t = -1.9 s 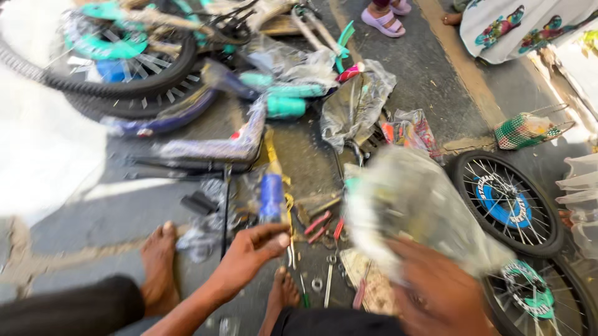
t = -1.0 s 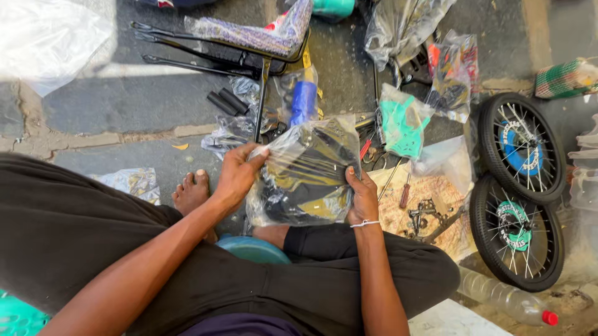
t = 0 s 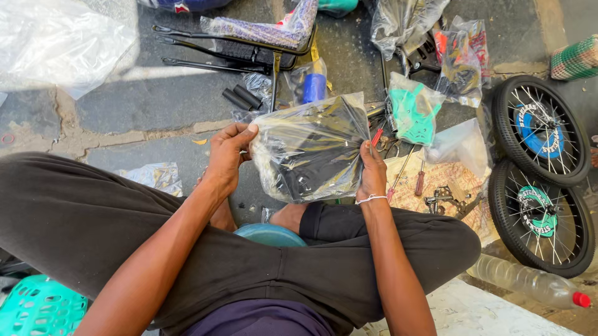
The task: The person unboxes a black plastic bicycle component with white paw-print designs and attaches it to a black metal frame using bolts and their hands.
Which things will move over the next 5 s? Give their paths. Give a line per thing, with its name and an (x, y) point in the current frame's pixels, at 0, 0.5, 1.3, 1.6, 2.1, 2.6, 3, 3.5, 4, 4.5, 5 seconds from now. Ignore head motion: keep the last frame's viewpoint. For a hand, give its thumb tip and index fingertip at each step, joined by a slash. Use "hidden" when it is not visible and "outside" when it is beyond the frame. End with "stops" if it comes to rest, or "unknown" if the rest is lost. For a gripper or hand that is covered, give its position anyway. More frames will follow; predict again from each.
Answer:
black plastic guard with white paw-print panel: (316, 154) (327, 152) (333, 154) (314, 163) (274, 190) (286, 174) (297, 170) (307, 166) (327, 176) (327, 161) (302, 163)
clear plastic bag: (310, 149) (324, 150) (317, 148) (304, 154) (273, 167) (287, 153) (290, 154) (330, 159) (243, 138) hidden hidden
left hand: (251, 130)/(252, 138) (280, 143)/(272, 138) (229, 109)/(248, 117) (266, 126)/(271, 122) (259, 127)/(260, 121) (290, 135)/(277, 147) (304, 164)/(303, 159) (277, 125)/(277, 121) (171, 92)/(168, 94) (126, 122)/(99, 111) (251, 132)/(220, 89)
right hand: (366, 144)/(360, 139) (376, 150)/(367, 146) (385, 153)/(375, 148) (350, 160)/(343, 161) (278, 214)/(282, 203) (294, 165)/(296, 151) (284, 167)/(298, 149) (356, 167)/(347, 157) (361, 184)/(357, 170) (366, 182)/(361, 168) (350, 157)/(339, 138)

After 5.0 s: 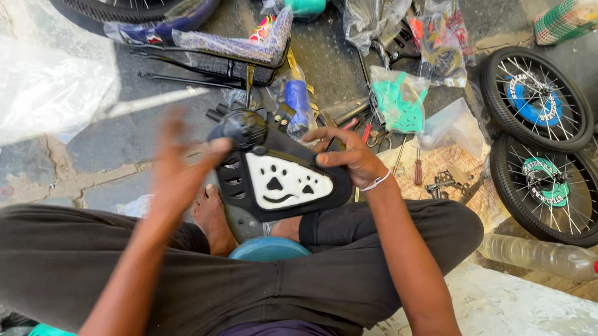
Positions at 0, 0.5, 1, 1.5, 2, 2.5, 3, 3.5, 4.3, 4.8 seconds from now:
black plastic guard with white paw-print panel: (278, 170) (323, 138) (324, 130) (255, 264) (267, 300) (294, 311) (286, 296) (282, 294) (282, 294) (253, 297)
left hand: (220, 149)/(182, 113) (291, 123)/(284, 115) (279, 102)/(284, 105) (227, 214)/(220, 201) (207, 259)/(204, 237) (252, 268)/(255, 249) (253, 250)/(256, 233) (251, 248)/(255, 232) (251, 246)/(256, 230) (219, 256)/(218, 232)
right hand: (323, 156)/(311, 138) (360, 134)/(365, 125) (368, 127)/(371, 119) (299, 244)/(298, 231) (331, 281)/(330, 266) (266, 246)/(253, 249) (261, 237)/(253, 236) (257, 227)/(247, 231) (260, 234)/(248, 230) (296, 246)/(277, 255)

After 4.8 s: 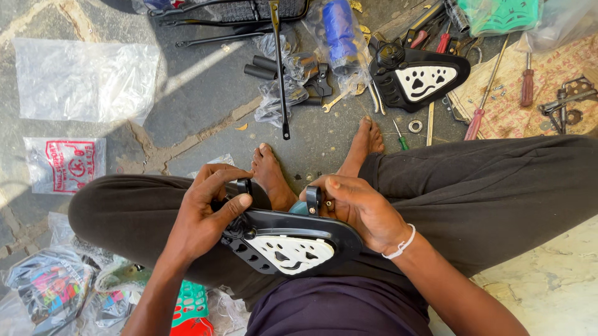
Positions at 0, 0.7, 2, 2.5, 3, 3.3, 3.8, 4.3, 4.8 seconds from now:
black plastic guard with white paw-print panel: (290, 243) (298, 253) (291, 252) (273, 259) (227, 270) outside (173, 31) (230, 38) (240, 44)
left hand: (251, 202)/(250, 178) (306, 236)/(309, 212) (305, 229)/(308, 203) (224, 196)/(197, 168) (158, 256)/(156, 255) outside (127, 12)/(126, 23) (191, 26)/(188, 33) (213, 32)/(210, 37)
right hand: (331, 186)/(312, 198) (326, 212)/(309, 201) (314, 198)/(307, 203) (302, 219)/(291, 219) (306, 211)/(295, 199) (280, 58)/(294, 76) (284, 78)/(302, 95) (313, 27)/(312, 38) (271, 9)/(280, 27)

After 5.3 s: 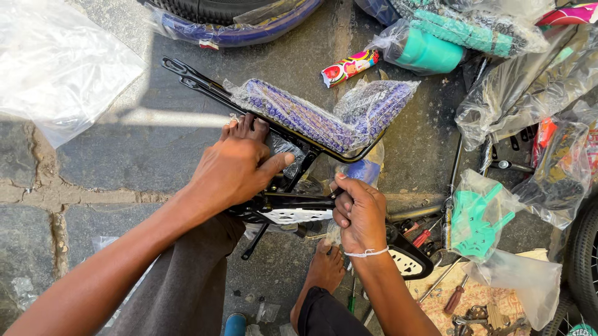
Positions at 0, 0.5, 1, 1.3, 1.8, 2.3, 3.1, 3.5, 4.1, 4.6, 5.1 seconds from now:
black plastic guard with white paw-print panel: (288, 207) (282, 205) (284, 204) (286, 206) (287, 209) (287, 207) (281, 200) (285, 190) (272, 182) (275, 180) (309, 182)
black metal carrier frame with wrapped purple seat: (308, 126) (308, 126) (308, 126) (308, 126) (308, 126) (308, 126) (308, 126) (308, 126) (337, 133) (333, 130) (318, 127)
left hand: (289, 160)/(265, 157) (276, 152)/(259, 132) (278, 155)/(260, 155) (273, 155)/(260, 130) (276, 164)/(263, 158) (276, 163)/(265, 161) (278, 147)/(268, 146) (287, 131)/(278, 124) (286, 108)/(269, 117) (289, 104)/(270, 109) (291, 140)/(283, 144)
right hand: (342, 177)/(338, 188) (335, 174)/(329, 183) (336, 168)/(330, 178) (335, 167)/(329, 176) (337, 167)/(331, 176) (335, 165)/(330, 173) (333, 158)/(324, 161) (335, 142)/(328, 155) (329, 145)/(322, 161) (324, 134)/(336, 163) (345, 122)/(364, 146)

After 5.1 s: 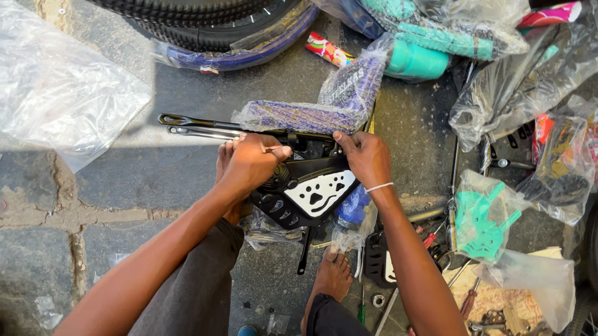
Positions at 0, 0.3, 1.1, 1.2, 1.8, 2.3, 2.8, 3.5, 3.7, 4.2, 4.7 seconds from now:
black plastic guard with white paw-print panel: (306, 190) (292, 196) (288, 197) (286, 195) (293, 193) (292, 193) (285, 187) (291, 186) (291, 193) (293, 190) (297, 196)
black metal carrier frame with wrapped purple seat: (306, 123) (291, 133) (296, 131) (295, 129) (297, 127) (301, 128) (300, 118) (304, 122) (300, 124) (300, 122) (287, 126)
left hand: (288, 151)/(281, 156) (264, 146)/(252, 144) (268, 132)/(266, 121) (268, 130)/(263, 122) (267, 122)/(260, 122) (270, 124)/(263, 124) (234, 119)/(225, 108) (271, 146)/(279, 138) (266, 142)/(273, 137) (271, 161)/(269, 144) (265, 160)/(273, 144)
right hand: (336, 134)/(355, 155) (326, 141)/(339, 156) (287, 142)/(285, 154) (290, 142)/(284, 154) (281, 144)/(280, 150) (284, 146)/(285, 163) (286, 139)/(302, 139) (285, 145)/(297, 166) (282, 143)/(294, 164) (288, 141)/(303, 163) (288, 142)/(299, 163)

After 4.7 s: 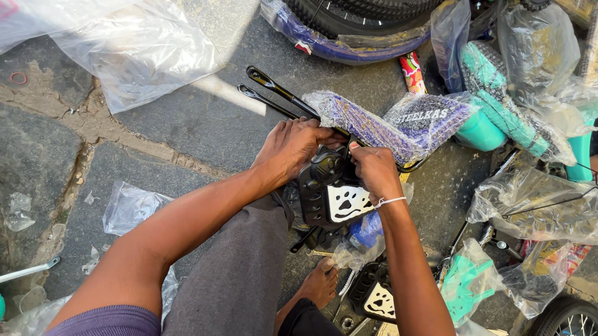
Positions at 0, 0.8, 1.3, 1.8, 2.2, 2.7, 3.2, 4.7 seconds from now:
black plastic guard with white paw-print panel: (338, 193) (350, 193) (340, 184) (335, 177) (329, 179) (333, 181) (341, 185) (342, 185)
black metal carrier frame with wrapped purple seat: (369, 128) (371, 122) (377, 119) (371, 118) stops
left hand: (326, 147)/(338, 137) (313, 150)/(327, 140) (334, 139)/(334, 130) (324, 139)/(335, 132) (325, 134)/(328, 129) (333, 132)/(318, 135) (311, 146)/(315, 118) (314, 153)/(319, 125)
right hand: (352, 141)/(354, 165) (352, 135)/(361, 157) (345, 136)/(353, 158) (358, 133)/(355, 146) (362, 131)/(369, 145) (356, 131)/(353, 146) (364, 126)/(366, 147) (362, 136)/(366, 149)

